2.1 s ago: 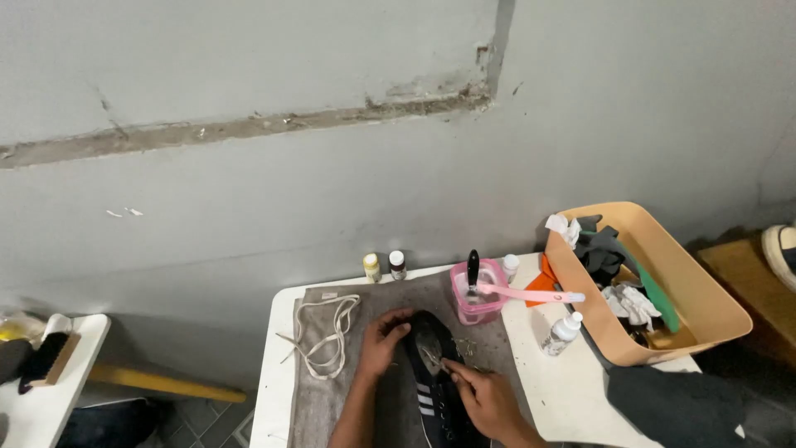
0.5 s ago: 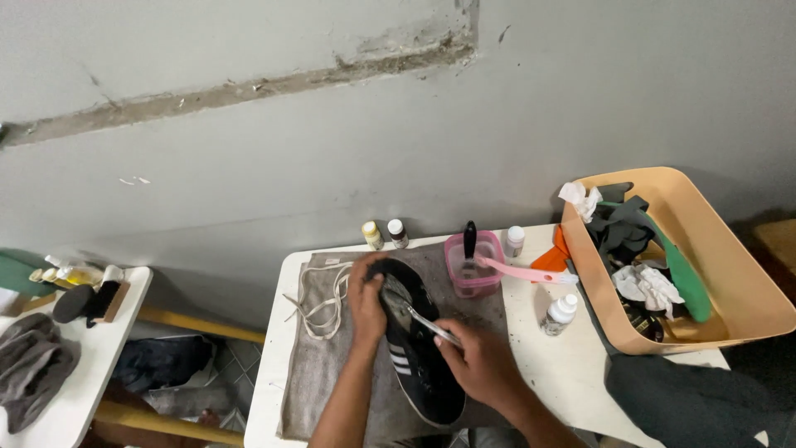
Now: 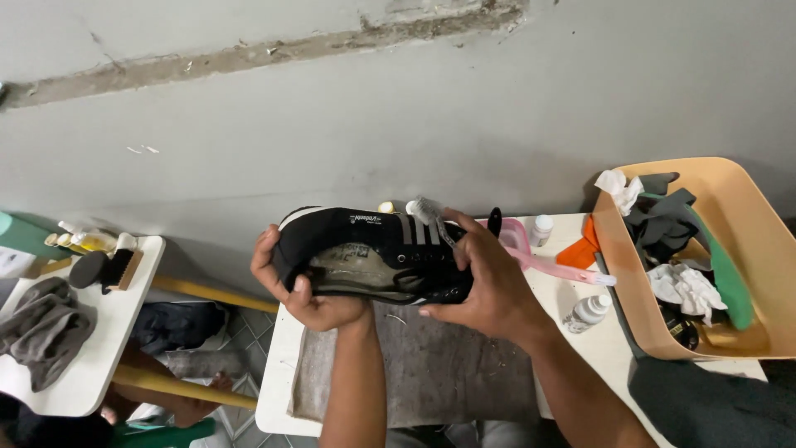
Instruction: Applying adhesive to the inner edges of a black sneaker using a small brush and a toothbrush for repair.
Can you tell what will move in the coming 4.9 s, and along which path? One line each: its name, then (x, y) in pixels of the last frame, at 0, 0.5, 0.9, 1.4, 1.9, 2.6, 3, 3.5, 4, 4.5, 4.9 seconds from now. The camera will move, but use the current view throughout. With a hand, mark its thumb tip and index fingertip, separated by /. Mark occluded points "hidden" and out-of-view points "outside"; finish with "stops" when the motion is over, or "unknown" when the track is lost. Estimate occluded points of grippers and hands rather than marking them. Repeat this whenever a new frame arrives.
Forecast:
black sneaker with white stripes: (373, 255) (384, 301) (389, 255) (391, 194) (386, 194) (399, 205) (393, 204) (381, 199) (375, 197) (373, 196) (369, 199)
clear toothbrush: (445, 230) (452, 269) (522, 207) (515, 258) (472, 243) (468, 255) (455, 245) (452, 245) (449, 243) (453, 241) (440, 258)
left hand: (298, 288)/(275, 240) (300, 261)/(388, 225) (353, 275)/(412, 242) (353, 197)/(418, 181) (364, 201)/(391, 182) (385, 221)/(401, 195) (381, 221)/(395, 194) (372, 220)/(384, 196) (371, 220)/(381, 199) (357, 216)/(375, 195) (345, 216)/(367, 190)
right hand: (427, 309)/(464, 271) (448, 279)/(472, 257) (517, 232)/(559, 229) (548, 279)/(542, 283) (509, 254)/(487, 230) (478, 261)/(464, 255) (476, 249)/(468, 244) (472, 250)/(464, 244) (471, 252)/(462, 244) (468, 246)/(458, 239) (458, 257)/(453, 257)

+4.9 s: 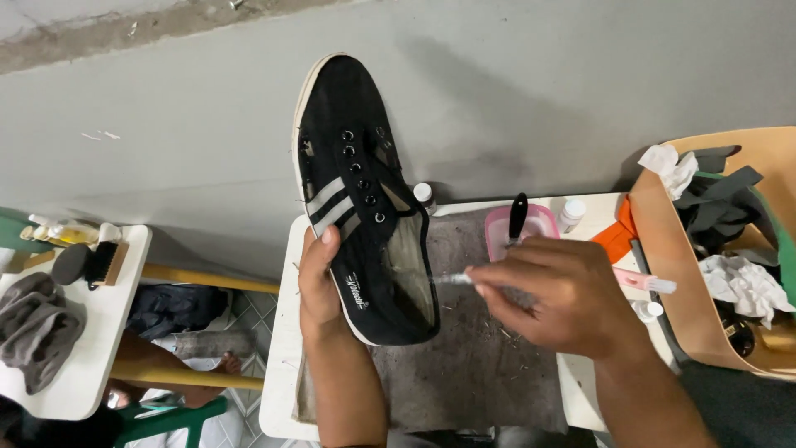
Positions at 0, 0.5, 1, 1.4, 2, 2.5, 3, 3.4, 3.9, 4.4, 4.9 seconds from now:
black sneaker with white stripes: (363, 202) (359, 201) (329, 186) (313, 197) (309, 202) (313, 199) (293, 212) (310, 209) (323, 214) (319, 233) (394, 260)
clear toothbrush: (455, 277) (438, 279) (530, 230) (524, 251) (543, 237) (562, 246) (443, 281) (432, 262) (468, 252) (588, 159) (674, 116)
left hand: (334, 227)/(360, 189) (320, 229)/(338, 191) (299, 218)/(342, 171) (282, 217)/(318, 158) (341, 243)/(295, 188) (319, 273)/(255, 216) (337, 282)/(266, 238) (332, 287)/(262, 214) (331, 289)/(297, 209) (312, 273)/(281, 256) (356, 305)/(394, 235)
right hand: (479, 276)/(472, 277) (462, 290)/(455, 279) (559, 245)/(566, 229) (542, 256)/(540, 260) (557, 237)/(556, 241) (599, 246)/(588, 239) (474, 297)/(468, 282) (472, 284)/(468, 271) (492, 267)/(492, 237) (489, 238)/(503, 247) (544, 198)/(566, 218)

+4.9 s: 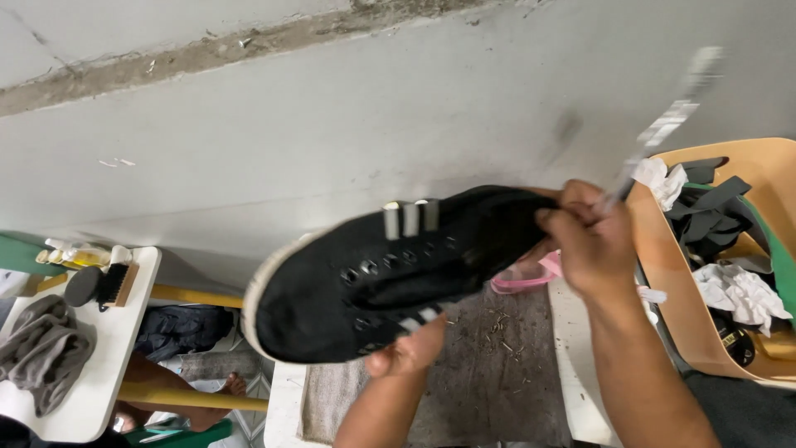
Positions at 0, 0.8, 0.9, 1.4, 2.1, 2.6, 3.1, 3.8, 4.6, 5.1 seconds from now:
black sneaker with white stripes: (398, 274) (462, 299) (450, 289) (433, 276) (431, 281) (413, 274) (396, 281) (415, 295) (415, 291) (409, 291)
clear toothbrush: (659, 132) (572, 213) (617, 194) (449, 277) (431, 298) (461, 308) (527, 266) (575, 231) (485, 290) (483, 286)
left hand: (363, 317)/(398, 249) (431, 204)/(467, 183) (386, 201)/(419, 171) (337, 241)/(356, 193) (334, 258)/(351, 210) (315, 257)/(321, 193) (302, 235)/(319, 184) (322, 214)/(354, 177) (355, 238)/(372, 188) (352, 251)/(363, 193)
right hand: (541, 212)/(562, 230) (549, 225)/(561, 244) (591, 239)/(617, 274) (492, 312)/(467, 284) (467, 326)/(446, 303) (522, 347)/(496, 314) (551, 269)/(562, 288) (599, 236)/(599, 229) (510, 295)/(499, 295) (512, 293)/(507, 298)

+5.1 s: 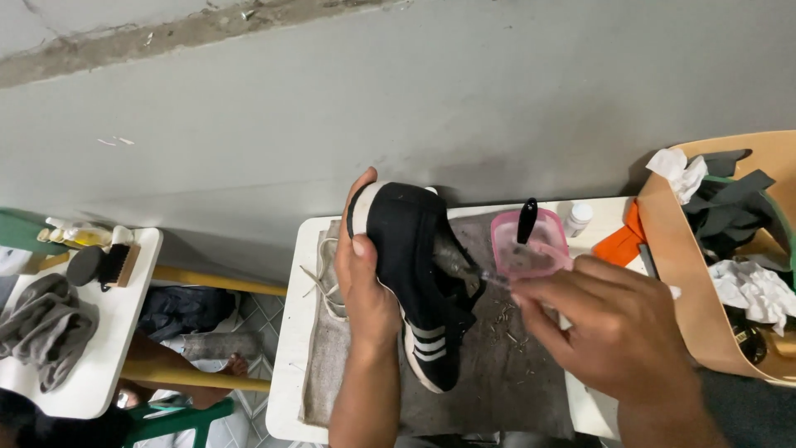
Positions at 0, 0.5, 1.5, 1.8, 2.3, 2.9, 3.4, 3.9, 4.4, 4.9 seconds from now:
black sneaker with white stripes: (417, 281) (421, 286) (396, 287) (404, 304) (402, 306) hidden hidden hidden hidden hidden
clear toothbrush: (493, 279) (493, 281) (541, 253) (526, 254) (545, 241) (582, 207) (558, 261) (484, 261) (486, 244) (494, 273)
left hand: (359, 238)/(370, 178) (360, 231)/(383, 179) (301, 212)/(350, 167) (325, 203)/(379, 163) (340, 202)/(390, 167) unknown
right hand: (523, 286)/(518, 291) (517, 289)/(516, 298) (552, 258)/(555, 257) (542, 266)/(548, 271) (548, 240)/(545, 242) (596, 192)/(591, 202) (622, 227)/(590, 241) (520, 221)/(499, 236) (531, 214)/(505, 225) (521, 224)/(506, 235)

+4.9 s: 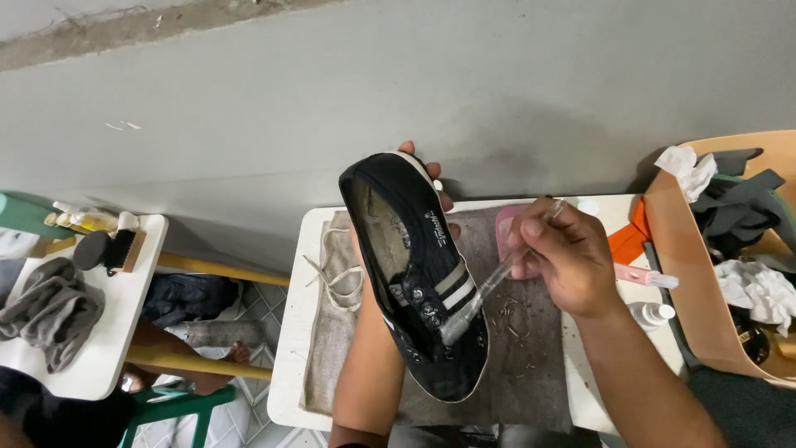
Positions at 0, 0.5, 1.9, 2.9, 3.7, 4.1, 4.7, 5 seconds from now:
clear toothbrush: (500, 274) (499, 263) (529, 229) (549, 224) (447, 340) (456, 362) (423, 345) (416, 351)
right hand: (529, 224)/(513, 235) (530, 221)/(510, 237) (533, 212)/(532, 226) (566, 211)/(555, 213) (475, 385)/(454, 360) (492, 409)/(477, 400) (464, 390)/(446, 381) (469, 437)/(444, 393)

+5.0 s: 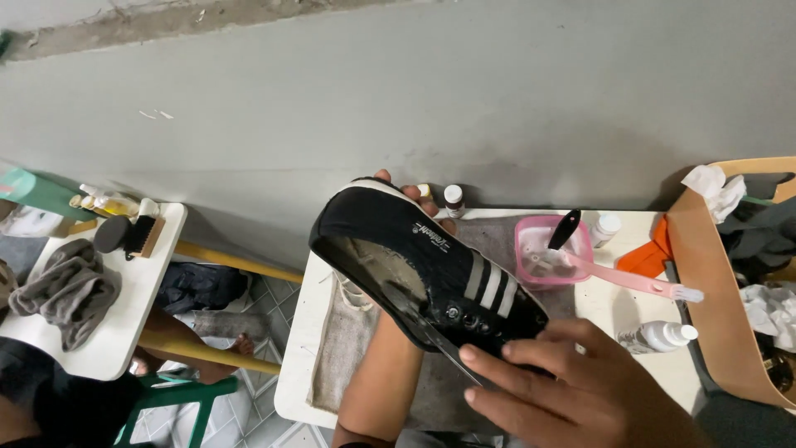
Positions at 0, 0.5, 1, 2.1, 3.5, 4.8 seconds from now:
black sneaker with white stripes: hidden hidden hidden hidden (433, 284) (480, 282)
clear toothbrush: (448, 347) (453, 358) (459, 361) (446, 369) (431, 367) (491, 262)
right hand: (501, 435)/(473, 391) (491, 432)/(467, 398) (497, 440)/(474, 392) (487, 441)/(462, 412) outside/(443, 410) (516, 307)/(500, 265)

